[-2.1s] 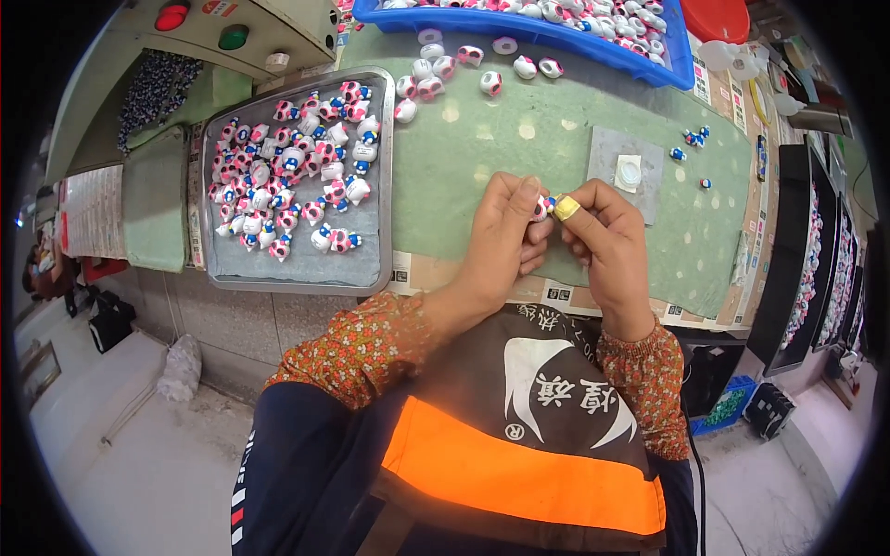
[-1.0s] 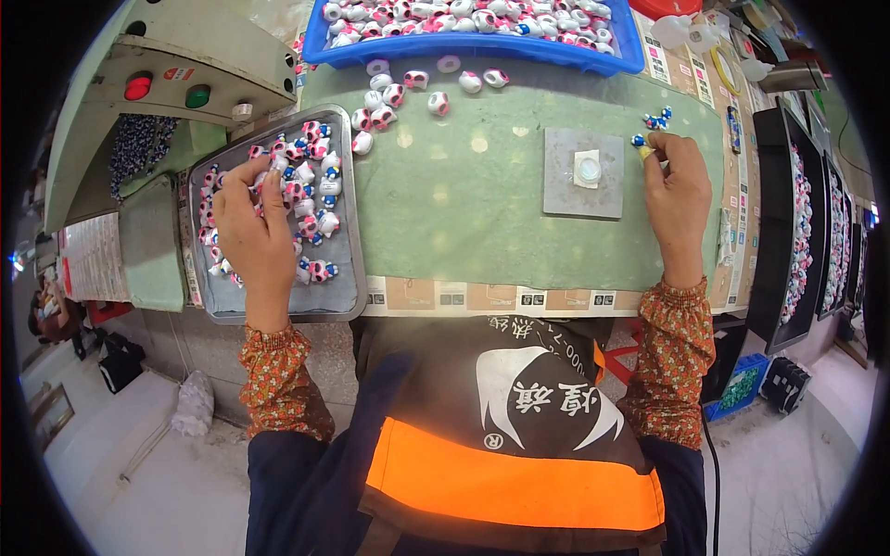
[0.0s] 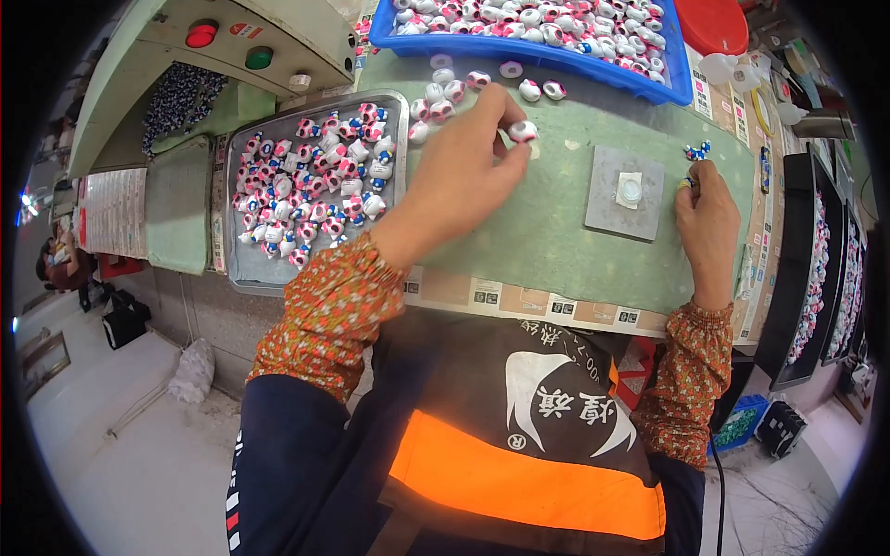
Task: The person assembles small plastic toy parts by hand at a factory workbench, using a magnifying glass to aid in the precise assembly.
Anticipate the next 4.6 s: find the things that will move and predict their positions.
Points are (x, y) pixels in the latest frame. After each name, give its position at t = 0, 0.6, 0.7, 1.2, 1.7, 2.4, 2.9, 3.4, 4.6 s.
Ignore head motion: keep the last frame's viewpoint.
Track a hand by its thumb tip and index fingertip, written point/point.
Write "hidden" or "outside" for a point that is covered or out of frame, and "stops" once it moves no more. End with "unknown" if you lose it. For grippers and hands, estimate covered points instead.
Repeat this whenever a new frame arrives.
white and pink toy head: (523, 132) (507, 191) (508, 193) (547, 211) (554, 221) (547, 232) (542, 228) (311, 156) hidden
small blue toy body: (688, 181) (630, 189) (627, 188) (608, 201) (563, 224) (557, 232) (551, 234) (320, 160) hidden
left hand: (522, 146)/(512, 126) (505, 192)/(524, 177) (507, 192)/(527, 179) (532, 201)/(560, 202) (538, 208)/(567, 214) (536, 214)/(552, 232) (532, 213)/(547, 228) (302, 148)/(313, 148) (431, 120)/(412, 104)
right hand: (687, 185)/(694, 170) (647, 199)/(647, 187) (645, 199)/(644, 185) (622, 214)/(622, 199) (571, 235)/(577, 228) (563, 245)/(568, 242) (556, 244)/(565, 242) (725, 212)/(727, 198) (702, 217)/(705, 199)

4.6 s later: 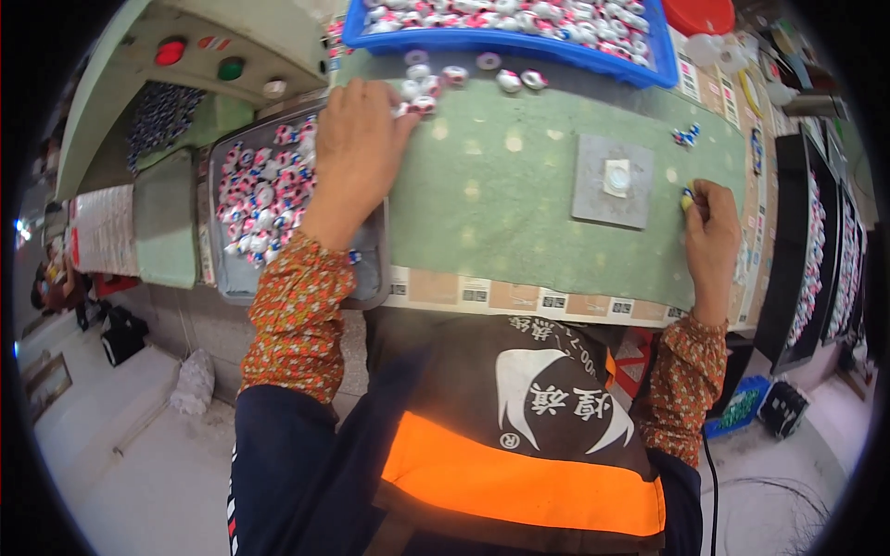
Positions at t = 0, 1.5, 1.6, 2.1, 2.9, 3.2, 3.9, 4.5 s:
white and pink toy head: (398, 106) (535, 211) (534, 210) (537, 214) (533, 231) (535, 230) (290, 170) hidden
small blue toy body: (687, 193) (615, 179) (614, 178) (616, 182) (539, 233) (541, 234) (300, 171) hidden
left hand: (412, 118)/(392, 103) (527, 205)/(551, 204) (528, 206)/(554, 205) (521, 194)/(559, 202) (520, 220)/(540, 229) (523, 220)/(541, 227) (279, 159)/(295, 157) (397, 142)/(387, 119)
right hand: (695, 204)/(697, 186) (637, 188)/(633, 172) (636, 189)/(630, 172) (632, 194)/(630, 176) (548, 248)/(556, 237) (544, 247)/(554, 237) (691, 147)/(692, 133) (693, 176)/(695, 154)

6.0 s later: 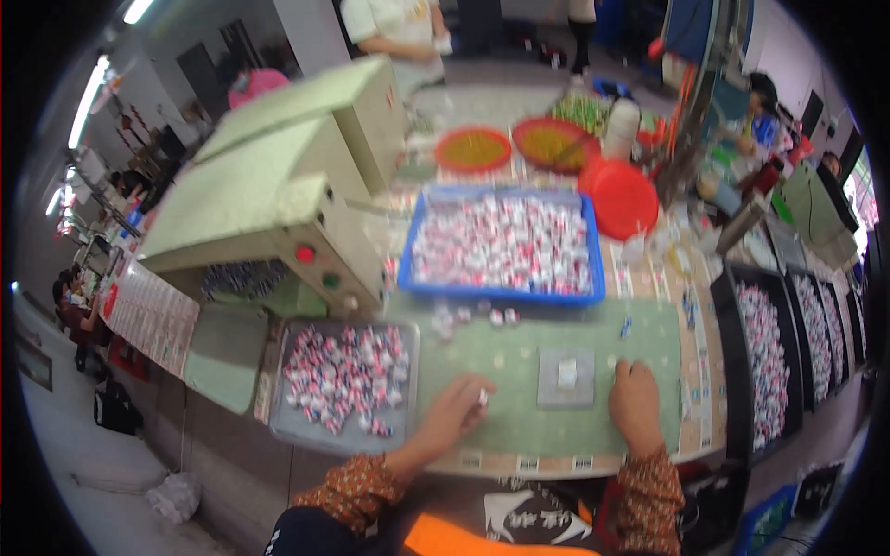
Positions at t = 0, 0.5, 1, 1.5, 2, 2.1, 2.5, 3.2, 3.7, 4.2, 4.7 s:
white and pink toy head: (484, 398) (515, 401) (520, 396) (511, 395) (510, 402) (507, 405) (510, 401) hidden hidden hidden hidden
small blue toy body: hidden (586, 369) (566, 366) (526, 391) (513, 400) (511, 403) (514, 402) hidden hidden hidden hidden
white and pink toy head: (445, 334) (445, 334) (445, 334) (445, 334) (445, 334) (445, 334) (445, 334) (445, 334) (445, 334) (452, 338) (465, 374)
small blue toy body: (624, 332) (624, 332) (624, 332) (624, 332) (624, 332) (624, 332) (624, 332) (629, 317) (633, 328) (637, 339) (578, 365)
left hand: (474, 385)/(488, 389) (512, 395)/(528, 394) (515, 390)/(535, 391) (500, 388)/(525, 388) (502, 399)/(522, 396) (500, 402)/(519, 399) (503, 400)/(520, 397) (346, 348)/(346, 343) (438, 329)/(432, 323) (456, 340)/(446, 330) (468, 374)/(480, 366)
right hand: (623, 385)/(622, 372) (595, 373)/(597, 363) (584, 372)/(580, 361) (541, 399)/(542, 388) (522, 412)/(529, 407) (520, 416)/(527, 412) (518, 414)/(527, 409) (631, 323)/(633, 316) (636, 330)/(643, 323) (636, 342)/(640, 333) (585, 368)/(585, 361)

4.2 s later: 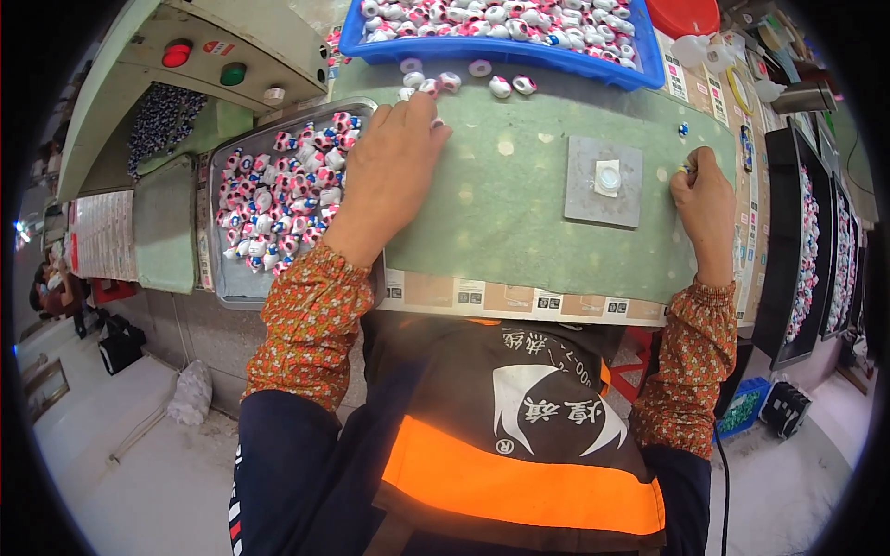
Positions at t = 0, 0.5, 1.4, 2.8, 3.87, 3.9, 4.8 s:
white and pink toy head: (437, 126) (463, 180) (522, 218) (525, 234) hidden hidden hidden
small blue toy body: (686, 170) (619, 182) (541, 222) (533, 238) hidden hidden hidden
small blue toy body: (683, 129) (683, 129) (683, 129) (683, 129) (687, 130) (687, 129) (611, 174)
left hand: (443, 132)/(427, 118) (465, 180)/(483, 168) (503, 206)/(529, 205) (509, 222)/(524, 228) (399, 108)/(390, 99) (410, 101)/(399, 93) (450, 103)/(449, 84)
right hand: (686, 173)/(692, 164) (630, 189)/(631, 179) (555, 234)/(556, 218) (538, 248)/(548, 242) (695, 135)/(696, 123) (695, 139)/(696, 127) (624, 186)/(620, 171)

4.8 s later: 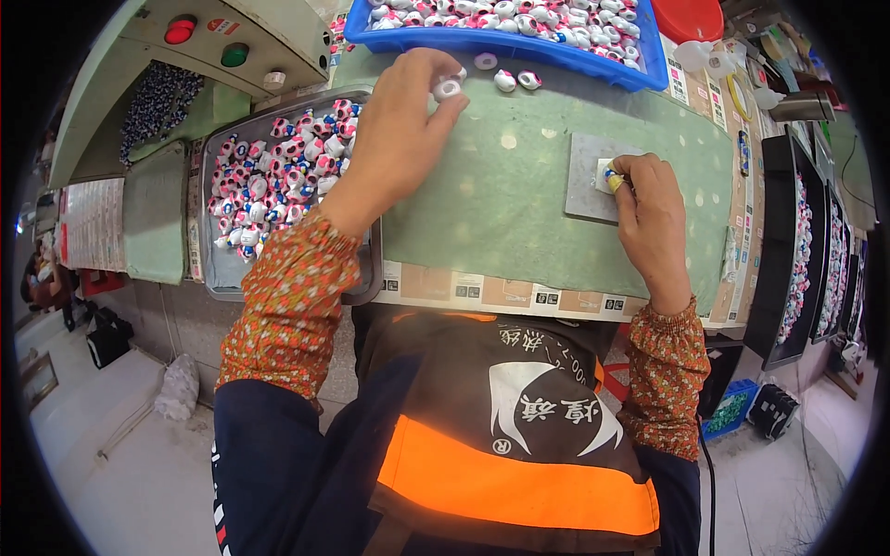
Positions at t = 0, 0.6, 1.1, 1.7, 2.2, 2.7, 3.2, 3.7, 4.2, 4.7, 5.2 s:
white and pink toy head: (446, 89) (504, 198) (504, 205) (508, 211) (511, 220) (509, 228) (460, 198) hidden hidden hidden hidden
small blue toy body: (610, 172) (603, 178) (541, 209) (518, 210) (519, 219) (515, 229) (448, 208) hidden hidden hidden hidden
translucent plastic glue bottle: (719, 63) (719, 63) (719, 63) (719, 63) (719, 63) (719, 63) (719, 63) (719, 63) (719, 63) (719, 65) (751, 133)
left hand: (455, 95)/(454, 76) (483, 181)/(522, 178) (492, 193)/(522, 199) (489, 199)/(518, 198) (497, 207)/(518, 213) (496, 215)/(508, 222) (447, 179)/(455, 190) (293, 206)/(291, 197) (257, 236)/(260, 219) (267, 214)/(261, 180) (323, 225)/(350, 207)
right hand: (623, 184)/(619, 170) (618, 188)/(618, 176) (554, 223)/(556, 206) (531, 222)/(536, 214) (529, 233)/(535, 224) (527, 245)/(533, 239) (546, 219)/(554, 218) (681, 142)/(682, 149) (711, 87)/(733, 85) (696, 64)/(710, 61) (714, 138)/(728, 119)

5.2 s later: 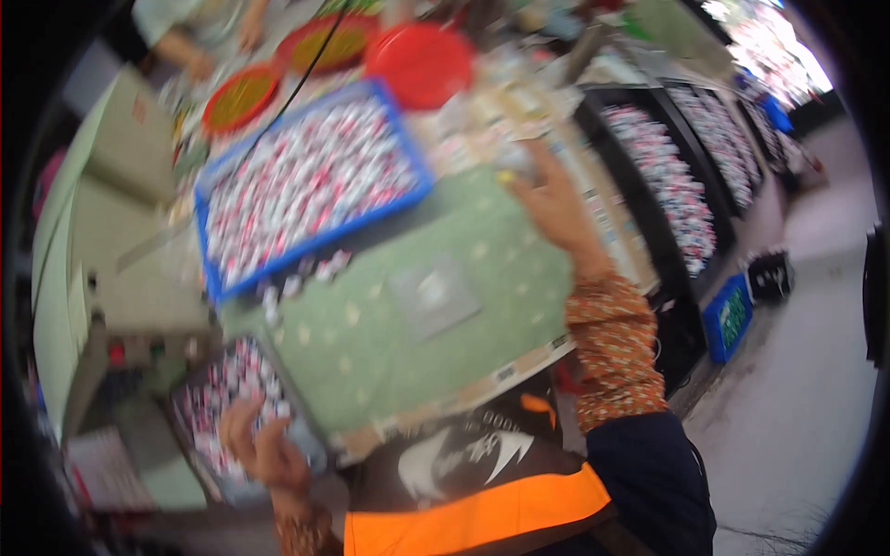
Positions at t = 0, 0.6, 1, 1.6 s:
translucent plastic glue bottle: (519, 161) (466, 303) (460, 299) (481, 275)
left hand: (274, 435)/(282, 418) (319, 428)/(329, 417) stops
right hand: (509, 178)/(515, 145) (500, 305)/(488, 280) (498, 301)/(488, 282) (504, 285)/(496, 261)

